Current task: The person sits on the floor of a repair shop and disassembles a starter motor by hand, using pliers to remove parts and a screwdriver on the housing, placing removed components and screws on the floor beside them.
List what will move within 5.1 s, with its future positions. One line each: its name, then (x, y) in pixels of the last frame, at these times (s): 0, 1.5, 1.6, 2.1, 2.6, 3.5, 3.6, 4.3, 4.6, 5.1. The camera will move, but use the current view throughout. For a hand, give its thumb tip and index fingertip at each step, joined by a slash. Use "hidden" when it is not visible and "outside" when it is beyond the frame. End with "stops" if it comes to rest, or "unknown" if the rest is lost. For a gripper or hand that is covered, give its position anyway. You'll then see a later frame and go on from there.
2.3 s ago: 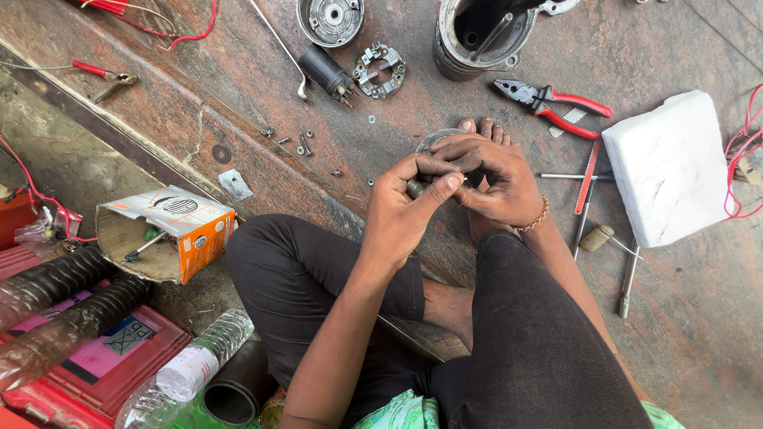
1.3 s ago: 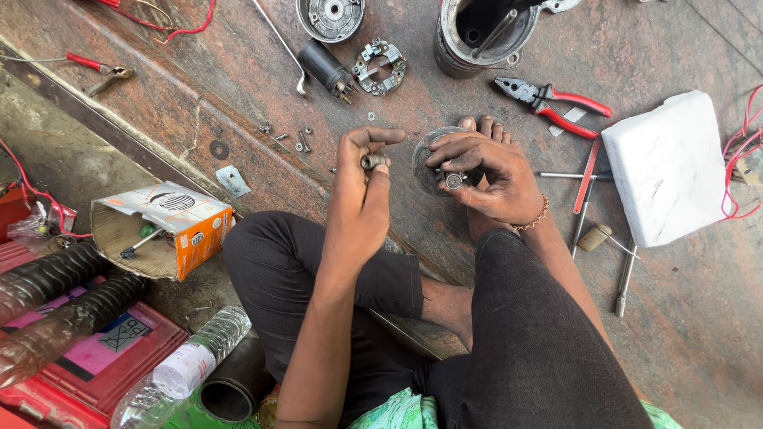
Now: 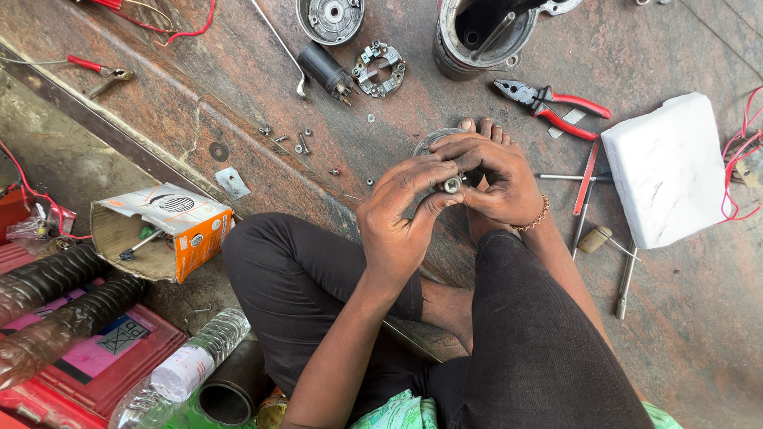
left hand: (458, 197)/(450, 172) (447, 194)/(442, 168) (451, 198)/(446, 173) (457, 196)/(452, 173) (458, 195)/(452, 172) (461, 192)/(457, 171) (461, 193)/(457, 171) (462, 184)/(460, 164) (462, 180)/(462, 161) (456, 172)/(459, 154)
right hand: (448, 205)/(453, 178) (449, 198)/(456, 177) (449, 198)/(456, 177) (447, 199)/(461, 181) (446, 201)/(456, 180) (448, 202)/(458, 179) (448, 203)/(457, 179) (455, 193)/(461, 166) (464, 190)/(468, 155) (540, 125)/(571, 83)

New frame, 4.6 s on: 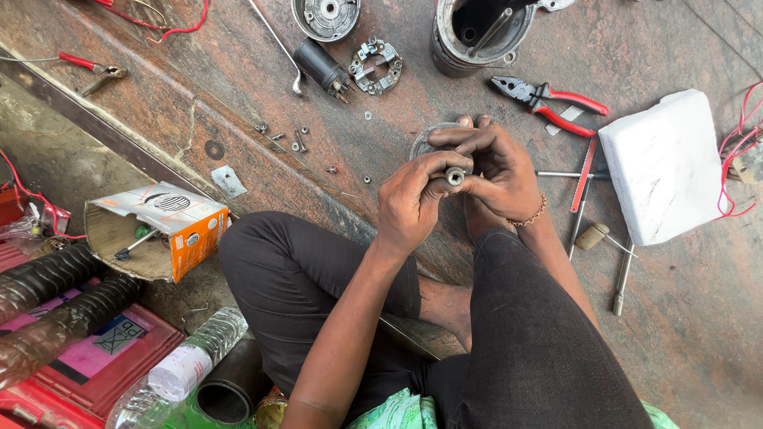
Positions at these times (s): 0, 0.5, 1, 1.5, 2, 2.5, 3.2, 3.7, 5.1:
small metal socket: (454, 176) (451, 169) (453, 160) (448, 156) (453, 167) (458, 180) (452, 167) (460, 161) (469, 149)
red-handled pliers: (535, 97) (536, 97) (571, 157) (554, 148) (547, 158) (563, 147) (546, 158) (555, 168) (552, 182)
left hand: (459, 178)/(459, 159) (453, 171)/(456, 152) (448, 162)/(456, 142) (445, 158)/(446, 140) (454, 165)/(454, 145) (461, 184)/(462, 163) (455, 175)/(456, 152) (459, 165)/(457, 146) (473, 161)/(469, 135)
right hand: (462, 188)/(465, 153) (537, 122)/(569, 80) (563, 192)/(599, 139) (546, 186)/(574, 114) (546, 194)/(571, 117) (553, 174)/(580, 124) (538, 182)/(561, 138) (551, 192)/(583, 141) (547, 209)/(529, 193)

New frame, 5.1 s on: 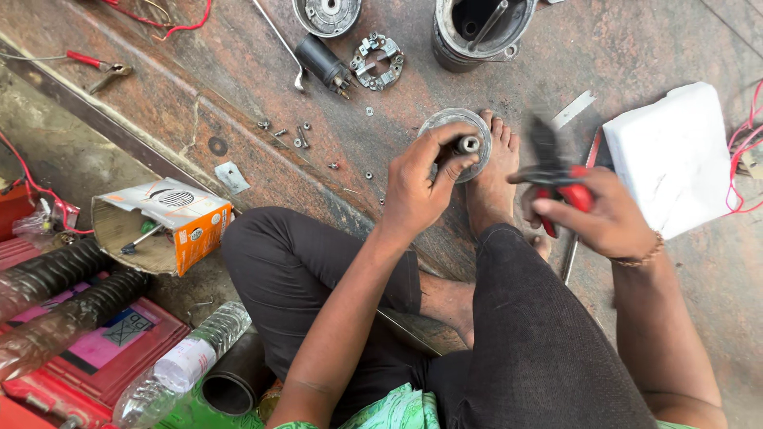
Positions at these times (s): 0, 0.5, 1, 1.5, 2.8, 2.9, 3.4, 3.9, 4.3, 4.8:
small metal socket: (469, 144) (463, 126) (466, 123) (476, 140) (467, 144) (469, 143) (448, 139) (450, 141) (452, 140) (452, 149)
red-handled pliers: (552, 176) (514, 150) (521, 151) (510, 167) (528, 157) (515, 167) (519, 146) (514, 178) (509, 166) (548, 124)
left hand: (472, 156)/(469, 129) (462, 142)/(442, 109) (462, 139)/(437, 118) (478, 155)/(448, 116) (476, 162)/(464, 127) (474, 161)/(461, 126) (465, 156)/(451, 122) (467, 157)/(451, 123) (468, 155)/(452, 123) (468, 162)/(461, 128)
right hand: (547, 204)/(530, 189) (505, 202)/(515, 173) (512, 211)/(527, 176) (513, 219)/(520, 165) (520, 211)/(535, 159) (517, 212)/(531, 158) (511, 206)/(520, 162) (506, 210)/(519, 157) (511, 206)/(523, 151) (546, 161)/(570, 124)

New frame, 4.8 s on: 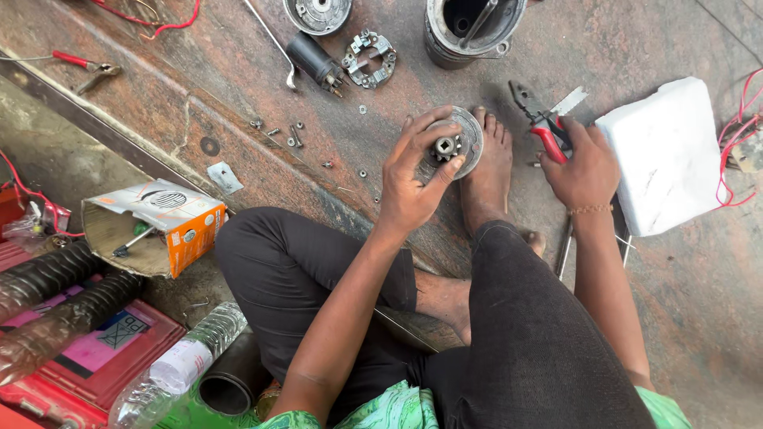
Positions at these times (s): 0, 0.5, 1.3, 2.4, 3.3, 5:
small metal socket: (445, 147) (450, 148) hidden hidden hidden (431, 94)
starter motor armature with pinion gear and round plate: (449, 143) (453, 146) (476, 136) (473, 157) (484, 138) (417, 135)
left hand: (461, 160)/(453, 126) (460, 165)/(456, 129) (484, 152)/(475, 123) (519, 195)/(528, 156) (537, 164)/(542, 133) (434, 132)/(421, 92)
right hand: (540, 158)/(563, 120) (459, 169)/(466, 130) (481, 105)/(521, 100) (531, 193)/(573, 196) (588, 169)/(622, 150) unknown

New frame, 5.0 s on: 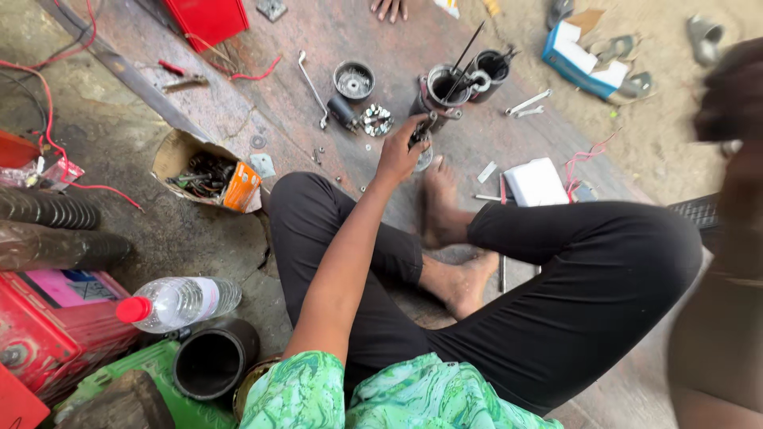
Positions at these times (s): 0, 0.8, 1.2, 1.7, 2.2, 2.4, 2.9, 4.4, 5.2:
small metal socket: (430, 119) (421, 124) (408, 124) (395, 124) hidden hidden hidden hidden hidden
starter motor armature with pinion gear and round plate: (418, 145) (413, 147) (410, 147) (404, 145) (408, 150) (417, 149) (422, 150) (419, 157) (415, 164)
red-handled pliers: hidden (468, 170) (447, 171) (500, 151) (494, 156) (492, 157) (464, 155) (458, 138) (450, 144)
left hand: (428, 144)/(425, 117) (422, 145)/(406, 121) (416, 138)/(401, 114) (406, 129)/(400, 110) (413, 132)/(410, 117) (421, 134)/(419, 121) (427, 144)/(426, 128) (425, 159)/(433, 136) (441, 101)/(431, 93)
right hand: (718, 83)/(711, 69) (449, 197)/(457, 184) (426, 181)/(434, 177) (488, 185)/(489, 185) (591, 152)/(593, 153) (489, 177)/(498, 183) (465, 181)/(465, 176) (484, 154)/(458, 127) (467, 162)/(442, 138)

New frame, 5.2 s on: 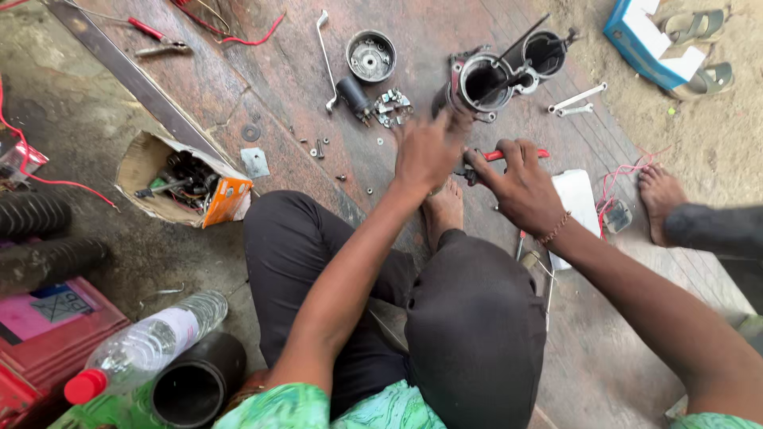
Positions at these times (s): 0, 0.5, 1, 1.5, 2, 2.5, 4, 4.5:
starter motor armature with pinion gear and round plate: (434, 177) (431, 182) (435, 181) (443, 175) (450, 161) (436, 151) (436, 165) (417, 156)
red-handled pliers: (479, 167) (475, 174) (480, 176) (495, 166) (503, 162) (499, 158) (476, 177) (467, 168)
left hand: (476, 114)/(464, 94) (439, 82)/(460, 46) (416, 97)/(455, 92) (429, 87)/(467, 97) (464, 166)/(466, 131) (448, 151)/(441, 114) (435, 165)/(441, 136) (424, 142)/(416, 128)
right hand: (495, 183)/(470, 154) (511, 194)/(474, 159) (513, 193)/(477, 161) (524, 194)/(492, 154) (524, 199)/(518, 143) (502, 178)/(492, 169) (469, 191)/(471, 190) (460, 182)/(472, 171)

